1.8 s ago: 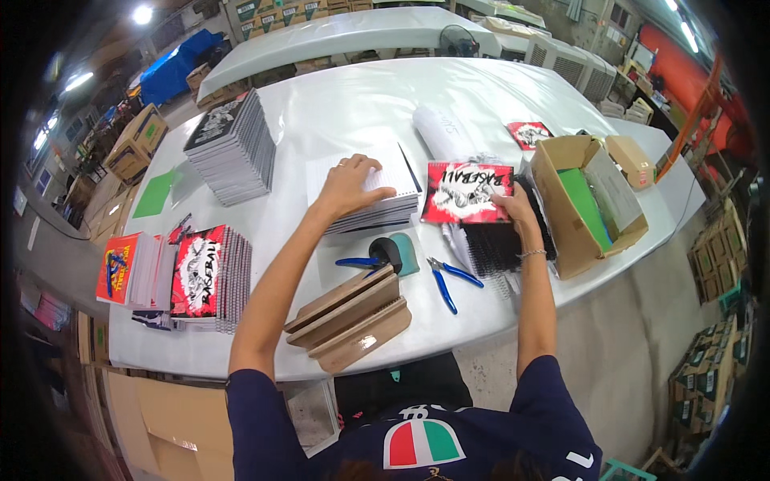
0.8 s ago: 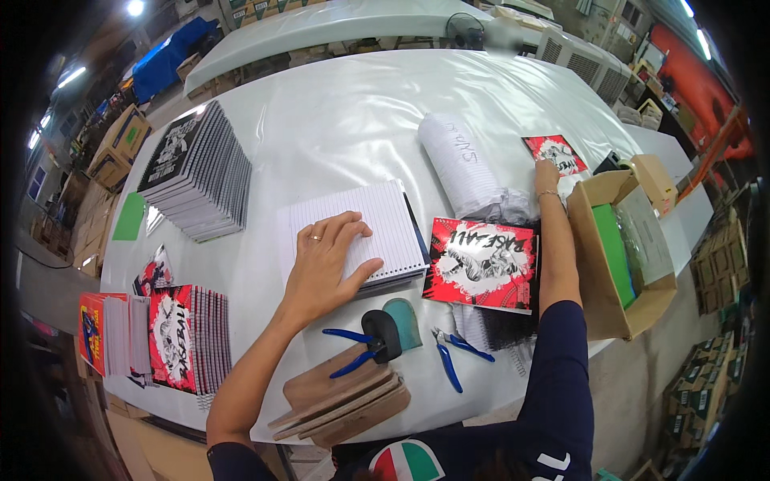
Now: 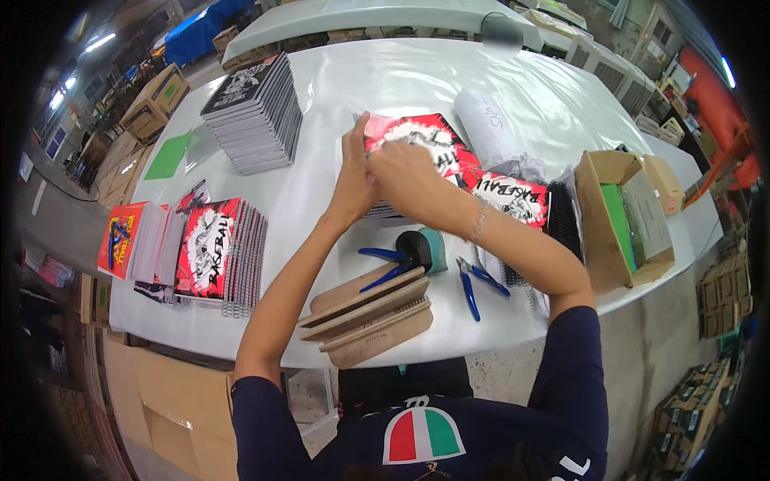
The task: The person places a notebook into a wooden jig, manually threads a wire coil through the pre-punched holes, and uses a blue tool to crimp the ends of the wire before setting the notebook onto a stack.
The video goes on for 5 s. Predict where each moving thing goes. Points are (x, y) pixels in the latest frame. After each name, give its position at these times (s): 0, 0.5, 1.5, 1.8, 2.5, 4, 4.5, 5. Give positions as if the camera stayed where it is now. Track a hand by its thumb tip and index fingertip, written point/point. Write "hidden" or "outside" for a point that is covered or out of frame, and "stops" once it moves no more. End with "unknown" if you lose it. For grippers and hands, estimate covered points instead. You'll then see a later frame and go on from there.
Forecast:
red baseball notebook: (508, 202) (508, 202) (508, 202) (496, 206) (551, 211) (350, 274) (351, 277) (344, 279)
red baseball notebook cover and pages: (423, 144) (409, 152) (393, 162) stops
wooden jig: (367, 315) (367, 315) (367, 315) (369, 313) (378, 297) (359, 299) (361, 301) (345, 303)
blue-handled pliers: (390, 265) (402, 258) (372, 167) stops
black wire coil: hidden hidden hidden hidden hidden (541, 272) (567, 285) (485, 306)
left hand: (390, 169)/(369, 117) (388, 256)/(390, 245) (370, 224)/(366, 186) (348, 324)/(324, 291) (353, 302)/(320, 269) (267, 261)/(273, 241) (283, 266)/(278, 241) (434, 285)/(406, 264)
right hand: (388, 177)/(386, 168) (389, 160)/(383, 144) (470, 272)/(471, 253) (525, 224)/(541, 202) (591, 232)/(601, 216) (525, 284)/(539, 264) (575, 266)/(574, 255) (450, 272)/(447, 259)

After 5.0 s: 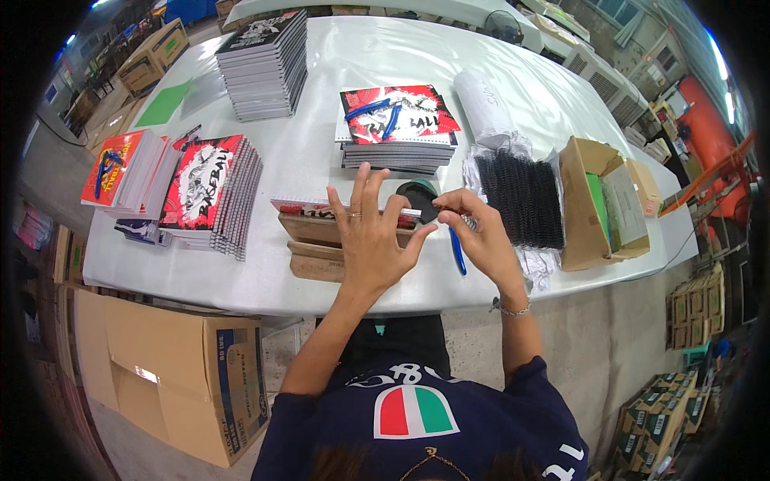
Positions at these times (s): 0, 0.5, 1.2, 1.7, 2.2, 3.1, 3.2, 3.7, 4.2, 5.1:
black rubber pad: (417, 200) (417, 200) (417, 200) (417, 200) (417, 200) (417, 200) (417, 200) (418, 203) (430, 202) (418, 217)
black wire coil: (475, 249) (463, 239) (457, 253) (456, 246) (454, 249) (458, 238) (458, 249) (469, 262) (462, 255) (450, 255)
left hand: (427, 228)/(403, 204) (414, 234)/(406, 226) (410, 245)/(408, 234) (407, 243)/(410, 230) (403, 243)/(411, 232) (412, 229)/(418, 215) (410, 235)/(415, 224) (418, 244)/(414, 228) (418, 245)/(412, 229) (393, 240)/(376, 222)
right hand: (445, 214)/(442, 202) (438, 231)/(433, 221) (436, 240)/(427, 236) (434, 238)/(428, 229) (433, 245)/(426, 236) (429, 231)/(429, 223) (433, 234)/(430, 223) (431, 232)/(406, 190) (443, 213)/(418, 181) (421, 235)/(402, 205)

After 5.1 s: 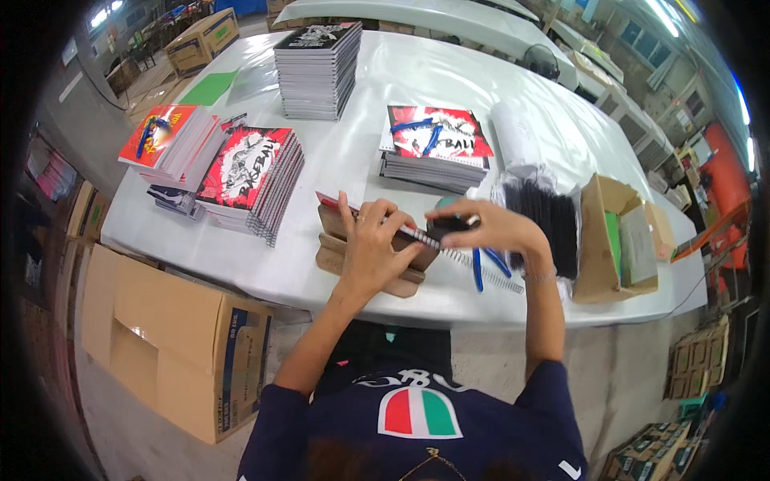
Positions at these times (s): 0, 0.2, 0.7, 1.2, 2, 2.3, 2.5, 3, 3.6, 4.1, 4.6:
red baseball notebook: (375, 222) (375, 220) (382, 214) (384, 216) (388, 216) (388, 216) (388, 216) (389, 214) (386, 217) (390, 217) (378, 213)
black rubber pad: (449, 226) (436, 218) (449, 207) (417, 209) (429, 191) (432, 193) (412, 202) (433, 200) (407, 171) (408, 194) (382, 199)
black wire coil: (473, 266) (467, 249) (448, 226) (453, 238) (426, 214) (426, 215) (424, 218) (427, 211) (424, 221) (425, 212) (411, 221)
left hand: (422, 246)/(409, 226) (423, 241)/(411, 213) (413, 230)/(387, 205) (404, 224)/(369, 196) (394, 218)/(362, 191) (391, 217)/(357, 177) (380, 213)/(345, 173) (364, 202)/(348, 176) (357, 203)/(347, 186) (363, 205)/(351, 188) (350, 202)/(335, 174)
right hand: (450, 243)/(434, 215) (442, 228)/(431, 208) (435, 213)/(434, 200) (423, 194)/(405, 205) (420, 173)/(422, 183) (416, 177)/(419, 177) (400, 197)/(397, 179) (401, 179)/(411, 181) (413, 131)/(381, 167) (388, 172)/(394, 178) (363, 176)/(374, 178)

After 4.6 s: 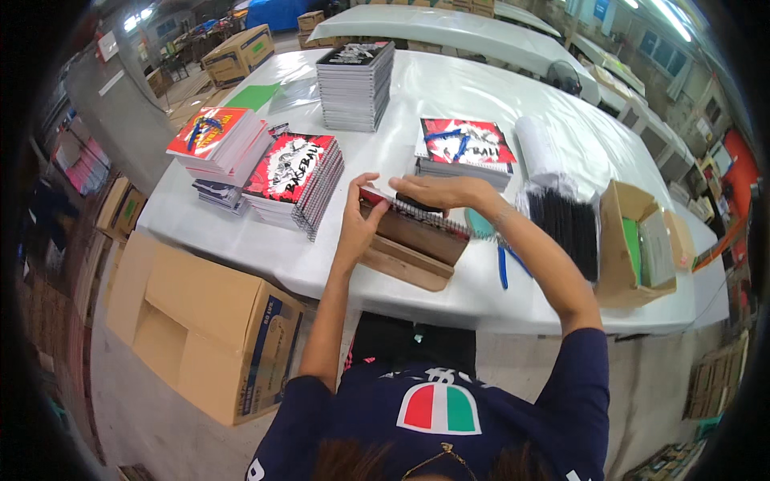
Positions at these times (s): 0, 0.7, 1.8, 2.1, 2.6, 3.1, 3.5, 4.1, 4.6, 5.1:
red baseball notebook: (415, 213) (412, 216) (415, 213) (420, 214) (415, 214) (414, 215) (409, 214) (419, 213) (443, 218) (440, 219)
wooden jig: (410, 250) (410, 250) (410, 250) (410, 250) (410, 250) (410, 250) (410, 250) (410, 250) (445, 250) (437, 252)
blue-handled cutting pliers: (507, 259) (507, 259) (507, 259) (507, 259) (507, 259) (507, 259) (507, 259) (507, 259) (513, 256) (463, 243)
black rubber pad: (419, 201) (415, 198) (424, 172) (434, 157) (418, 182) (405, 185) (386, 177) (455, 206) stops
black wire coil: (444, 222) (439, 219) (441, 212) (445, 212) (429, 208) (426, 210) (417, 206) (422, 205) (444, 213) (444, 217)
left hand: (390, 201)/(377, 176) (381, 196)/(372, 174) (375, 194)/(368, 172) (378, 196)/(372, 180) (380, 196)/(373, 174) (383, 194)/(369, 163) (370, 194)/(358, 168) (375, 194)/(372, 176) (394, 231)/(387, 216) (393, 234)/(392, 225)
right hand: (403, 178)/(412, 184) (394, 173)/(401, 181) (395, 129)/(397, 164) (420, 110)/(397, 155) (394, 169)/(403, 179) (378, 163)/(387, 171) (357, 133)/(364, 166) (397, 168)/(414, 177) (498, 263)/(514, 247) (450, 272)/(469, 247)

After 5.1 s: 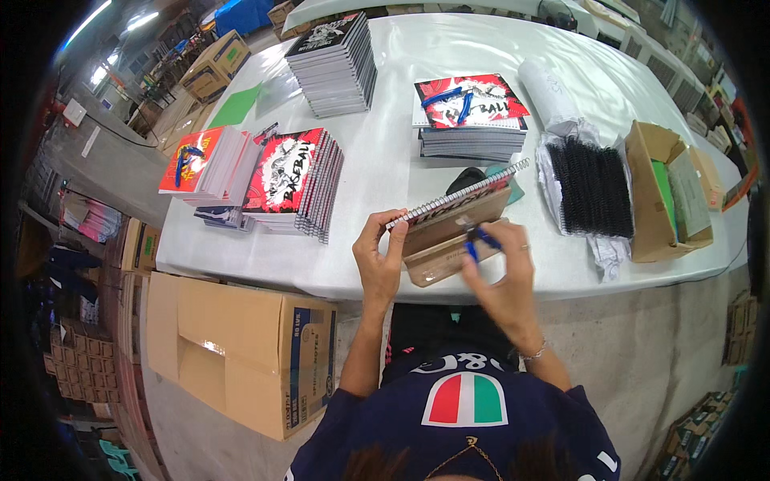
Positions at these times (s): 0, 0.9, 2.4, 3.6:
red baseball notebook: (451, 201) (456, 202) (283, 170) (281, 169)
red baseball notebook cover and pages: (470, 101) (470, 101) (472, 100) (448, 82)
blue-handled cutting pliers: (478, 240) (432, 274) (555, 241) (555, 241)
black wire coil: (457, 192) (463, 195) (317, 169) (311, 169)
left hand: (404, 225)/(401, 214) (400, 228)/(404, 209) (246, 196)/(240, 203) (355, 166)/(354, 157)
right hand: (472, 258)/(489, 227) (436, 252)/(422, 258) (532, 126)/(527, 118) (483, 47)/(478, 40)

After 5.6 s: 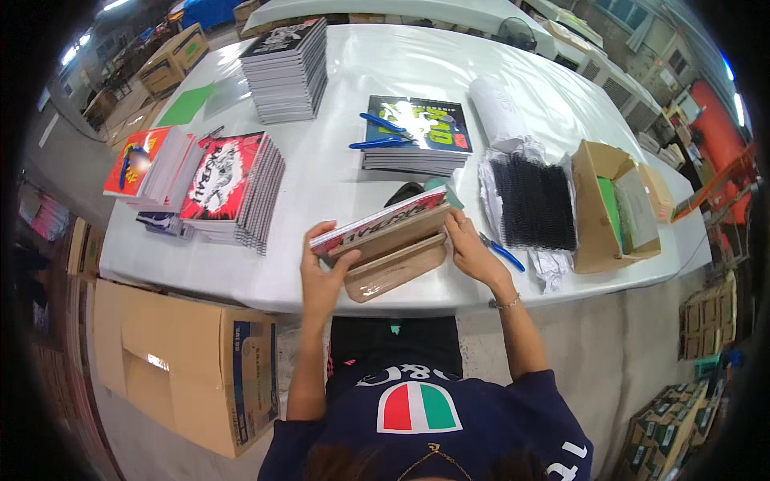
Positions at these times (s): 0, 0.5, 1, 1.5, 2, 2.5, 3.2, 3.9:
red baseball notebook cover and pages: (380, 222) (367, 214) (378, 213) (366, 209) (364, 213) (365, 220) (361, 225) (357, 210)
wooden jig: (391, 254) (365, 249) (352, 247) stops
black wire coil: hidden (544, 224) (554, 245) (512, 244) (477, 229) (476, 242) (472, 249) (476, 235)
left hand: (362, 255)/(333, 219) (301, 190)/(302, 169) (373, 219)/(355, 191) (440, 225)/(422, 207) (439, 226)/(426, 216) (428, 238)/(428, 227) (423, 244)/(429, 232) (438, 228)/(435, 209)
right hand: (459, 231)/(450, 208) (536, 231)/(549, 224) (557, 218)/(559, 218) (524, 214)/(520, 204) (459, 223)/(455, 214) (459, 238)/(451, 229) (467, 237)/(447, 231) (459, 224)/(452, 224)

